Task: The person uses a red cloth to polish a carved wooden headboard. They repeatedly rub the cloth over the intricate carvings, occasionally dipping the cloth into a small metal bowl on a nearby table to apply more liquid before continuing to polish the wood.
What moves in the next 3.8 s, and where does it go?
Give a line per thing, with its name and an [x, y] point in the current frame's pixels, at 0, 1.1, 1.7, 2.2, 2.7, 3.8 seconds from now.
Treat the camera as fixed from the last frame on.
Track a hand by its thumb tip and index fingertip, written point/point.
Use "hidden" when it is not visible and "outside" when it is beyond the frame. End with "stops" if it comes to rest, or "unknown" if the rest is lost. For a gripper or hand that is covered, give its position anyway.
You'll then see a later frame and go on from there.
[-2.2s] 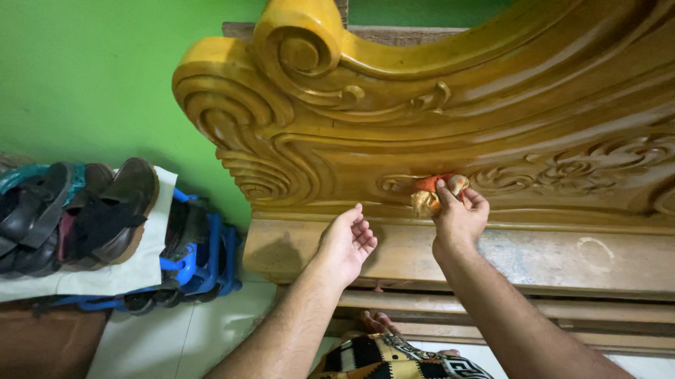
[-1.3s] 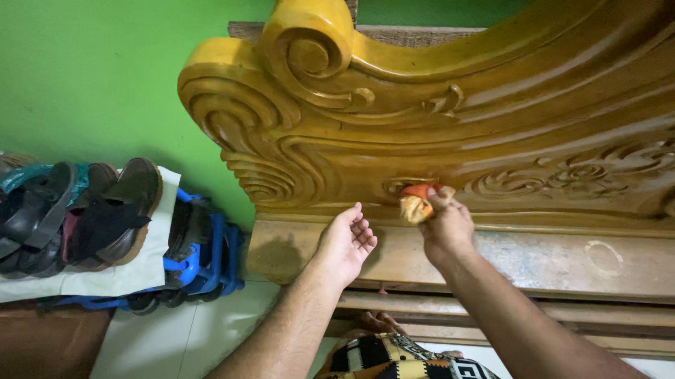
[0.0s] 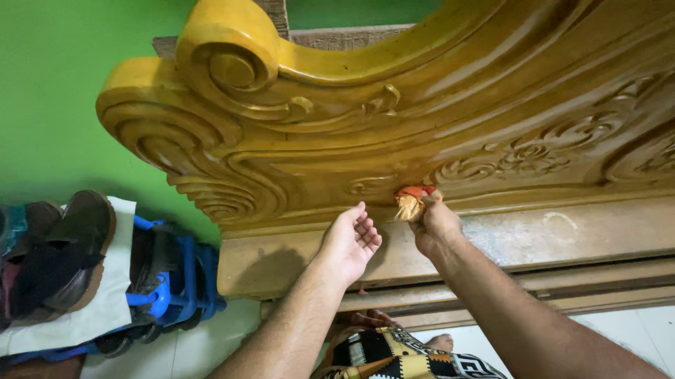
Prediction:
red and orange polishing cloth: [413, 201] [510, 184] [494, 187] [495, 186] [523, 186] [533, 184]
left hand: [360, 205]/[361, 216] [420, 200]/[421, 212] [442, 197]/[443, 208] [443, 195]/[445, 208] [438, 202]/[439, 215] [448, 195]/[449, 207]
right hand: [424, 194]/[421, 186] [519, 175]/[535, 178] [508, 176]/[510, 176] [503, 178]/[517, 183] [533, 176]/[546, 179] [547, 176]/[557, 176]

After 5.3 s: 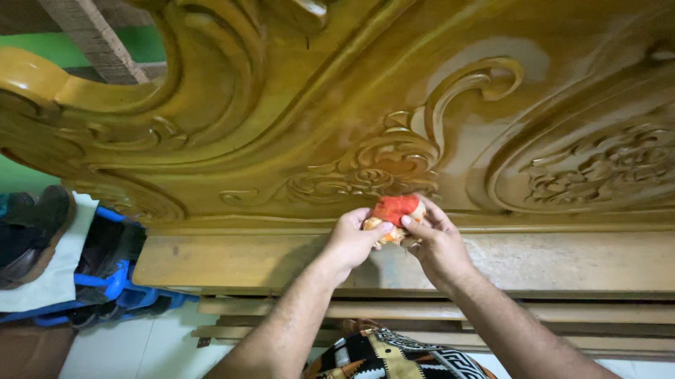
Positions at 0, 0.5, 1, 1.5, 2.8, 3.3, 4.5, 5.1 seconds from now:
red and orange polishing cloth: [394, 216] [398, 204] [394, 206] [409, 195] [423, 178] [430, 200] [385, 201] [371, 193]
left hand: [390, 224]/[390, 219] [394, 202]/[390, 201] [387, 201]/[395, 202] [399, 184]/[404, 188] [410, 177]/[416, 175] [427, 191]/[428, 195] [376, 192]/[381, 193] [363, 182]/[365, 186]
right hand: [407, 217]/[406, 199] [406, 205]/[409, 202] [399, 199]/[401, 202] [416, 184]/[418, 188] [430, 172]/[434, 173] [440, 191]/[440, 200] [392, 192]/[391, 199] [376, 181]/[376, 188]

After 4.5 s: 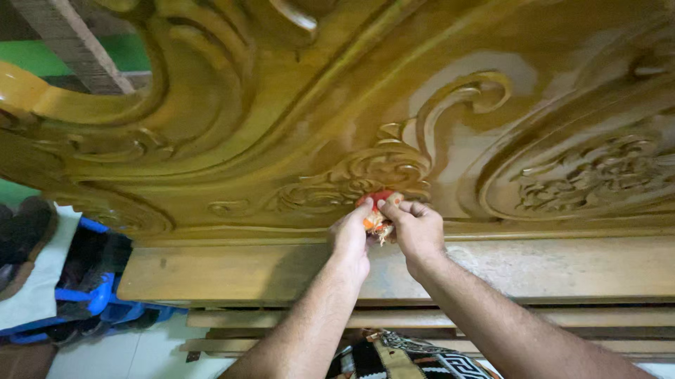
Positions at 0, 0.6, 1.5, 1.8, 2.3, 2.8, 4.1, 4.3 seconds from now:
red and orange polishing cloth: [378, 212] [364, 204] [353, 204] [348, 209] [350, 211] [356, 212] [335, 218] [356, 213]
left hand: [368, 203]/[374, 204] [355, 193]/[358, 197] [346, 194]/[352, 202] [341, 200]/[349, 201] [343, 199]/[350, 203] [349, 203]/[355, 207] [269, 213]/[271, 225] [254, 220]/[256, 232]
right hand: [384, 203]/[383, 210] [369, 193]/[368, 199] [359, 196]/[360, 201] [351, 197]/[354, 203] [352, 200]/[355, 204] [358, 205]/[361, 209] [341, 220]/[350, 214] [362, 222]/[371, 216]

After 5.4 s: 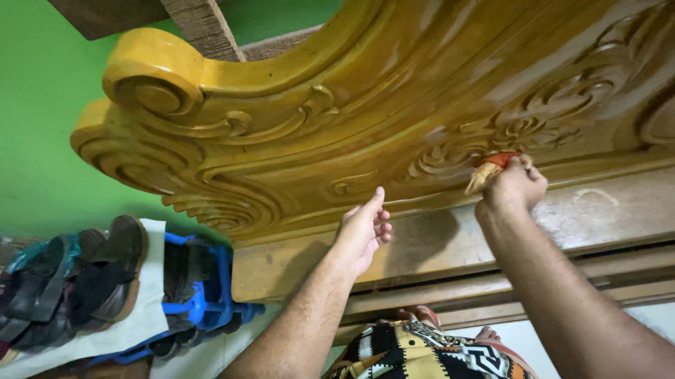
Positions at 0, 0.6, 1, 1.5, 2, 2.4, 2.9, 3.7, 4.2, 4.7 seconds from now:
red and orange polishing cloth: [494, 168] [359, 210] [374, 213] [412, 205] [434, 199] [405, 211] [500, 185] [333, 217] [289, 225] [490, 186]
left hand: [379, 192]/[380, 209] [340, 204]/[351, 218] [331, 215]/[332, 222] [329, 211]/[334, 224] [333, 208]/[334, 225] [330, 205]/[333, 221] [347, 209]/[347, 216] [281, 251]/[283, 247] [239, 239]/[241, 245] [318, 219]/[320, 227]
right hand: [511, 159]/[519, 161] [363, 198]/[376, 201] [392, 199]/[400, 202] [447, 187]/[443, 193] [449, 188]/[456, 192] [419, 199]/[426, 199] [521, 176]/[529, 178] [345, 206]/[360, 206] [299, 214]/[310, 217] [520, 175]/[522, 176]

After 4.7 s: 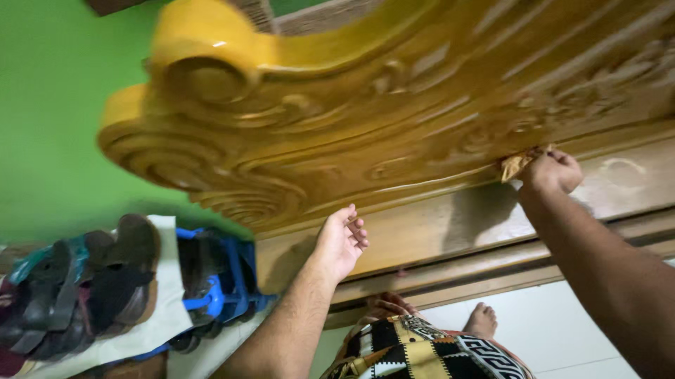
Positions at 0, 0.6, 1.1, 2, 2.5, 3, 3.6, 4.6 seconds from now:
red and orange polishing cloth: [519, 162] [558, 152] [388, 214] [352, 215] [376, 199] [297, 227] [409, 200] [401, 199]
left hand: [351, 207]/[353, 215] [426, 199]/[429, 209] [395, 219]/[385, 216] [344, 211]/[344, 210] [366, 193]/[357, 198] [282, 220]/[271, 229] [355, 213]/[358, 208] [370, 202]/[372, 205]
right hand: [552, 149]/[554, 151] [577, 141]/[591, 141] [401, 207]/[406, 195] [360, 207]/[364, 205] [388, 189]/[389, 191] [306, 219]/[311, 221] [423, 188]/[416, 182] [414, 185]/[403, 182]

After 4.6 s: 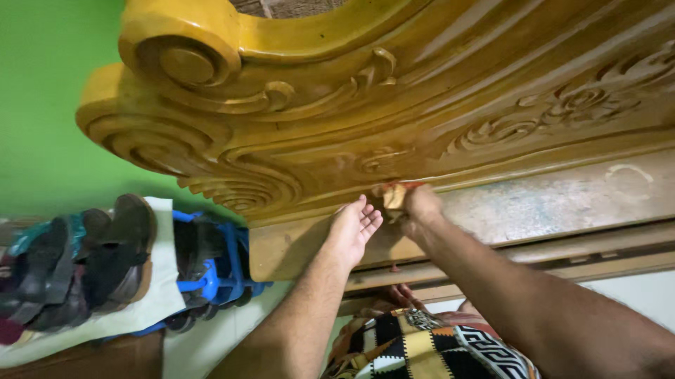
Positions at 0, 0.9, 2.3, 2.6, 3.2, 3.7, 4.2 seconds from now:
red and orange polishing cloth: [394, 197] [460, 186] outside outside outside outside outside
left hand: [362, 198]/[364, 201] [421, 180]/[427, 198] [492, 165]/[494, 187] [525, 153]/[527, 178] outside [662, 107]/[661, 134] outside
right hand: [409, 183]/[397, 180] [474, 178]/[465, 170] outside outside outside outside outside

